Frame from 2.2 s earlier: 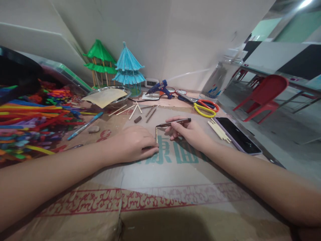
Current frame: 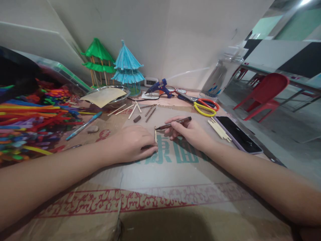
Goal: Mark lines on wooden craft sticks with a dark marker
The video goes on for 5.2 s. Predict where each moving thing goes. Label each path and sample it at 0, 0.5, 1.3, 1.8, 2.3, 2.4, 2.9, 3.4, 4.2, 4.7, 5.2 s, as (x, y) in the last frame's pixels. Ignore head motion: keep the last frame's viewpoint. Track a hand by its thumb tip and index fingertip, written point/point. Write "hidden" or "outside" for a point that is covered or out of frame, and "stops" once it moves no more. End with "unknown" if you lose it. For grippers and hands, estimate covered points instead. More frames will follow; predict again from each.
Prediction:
dark brown marker: (174, 124) (173, 124) (174, 124) (175, 125) (175, 124) (174, 124) (175, 128) (175, 128) (175, 128) stops
left hand: (157, 148)/(153, 148) (157, 148)/(154, 148) (157, 149)/(154, 148) (157, 149)/(154, 147) (154, 133)/(155, 132) (152, 130)/(157, 129) (151, 132)/(158, 133) stops
right hand: (169, 123)/(165, 124) (169, 123)/(165, 124) (170, 123)/(166, 124) (169, 124)/(167, 127) (169, 124)/(166, 125) (169, 124)/(166, 126) (169, 127)/(166, 131) (169, 125)/(168, 129) (169, 127)/(167, 130) (168, 130)/(167, 134) (168, 131)/(165, 134)

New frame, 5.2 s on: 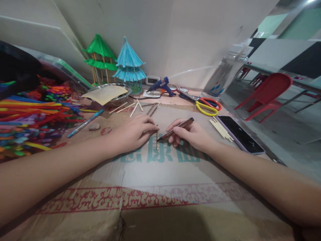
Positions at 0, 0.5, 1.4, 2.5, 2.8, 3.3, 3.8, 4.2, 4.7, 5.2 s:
right hand: (170, 129)/(167, 132) (170, 133)/(167, 137) (170, 128)/(168, 132) (171, 123)/(168, 127) (170, 124)/(169, 128) (170, 126)/(168, 130) (170, 128)/(168, 132) stops

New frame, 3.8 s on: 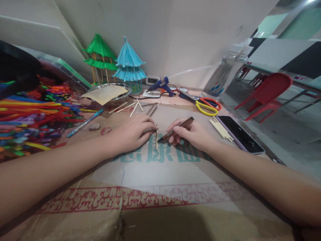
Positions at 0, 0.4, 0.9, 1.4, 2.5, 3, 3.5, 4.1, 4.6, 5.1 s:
left hand: (153, 131)/(158, 131) (152, 131)/(158, 131) (153, 131)/(158, 131) (152, 132)/(157, 131) (152, 131)/(157, 132) (152, 131)/(157, 132) (153, 131)/(157, 131) (153, 131)/(157, 131) (152, 138)/(154, 140) (151, 139)/(154, 142)
right hand: (170, 128)/(168, 132) (170, 128)/(168, 132) (170, 128)/(167, 132) (170, 130)/(167, 134) (169, 133)/(167, 137) (169, 133)/(167, 137) (169, 128)/(167, 131) (170, 125)/(167, 129) (170, 123)/(168, 127) (170, 122)/(168, 125)

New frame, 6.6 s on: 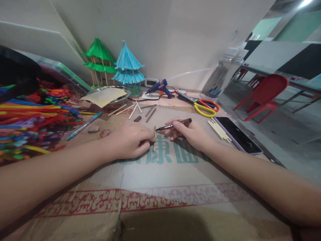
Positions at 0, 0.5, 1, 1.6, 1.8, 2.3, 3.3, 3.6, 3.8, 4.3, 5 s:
dark brown marker: (174, 125) (174, 126) (174, 127) (174, 126) (173, 126) (174, 127) (174, 129) (174, 129) (174, 132) stops
left hand: (149, 140)/(152, 144) (150, 140)/(153, 144) (149, 141)/(153, 144) (159, 151)/(159, 126) (159, 151)/(160, 130) (159, 151)/(157, 132) (156, 140)/(159, 135) (152, 135)/(158, 135) stops
right hand: (171, 122)/(165, 125) (170, 123)/(166, 126) (169, 124)/(166, 128) (170, 123)/(165, 127) (169, 124)/(165, 127) (170, 125)/(165, 129) (170, 126)/(165, 131) (170, 126)/(165, 131) (170, 128)/(165, 134) stops

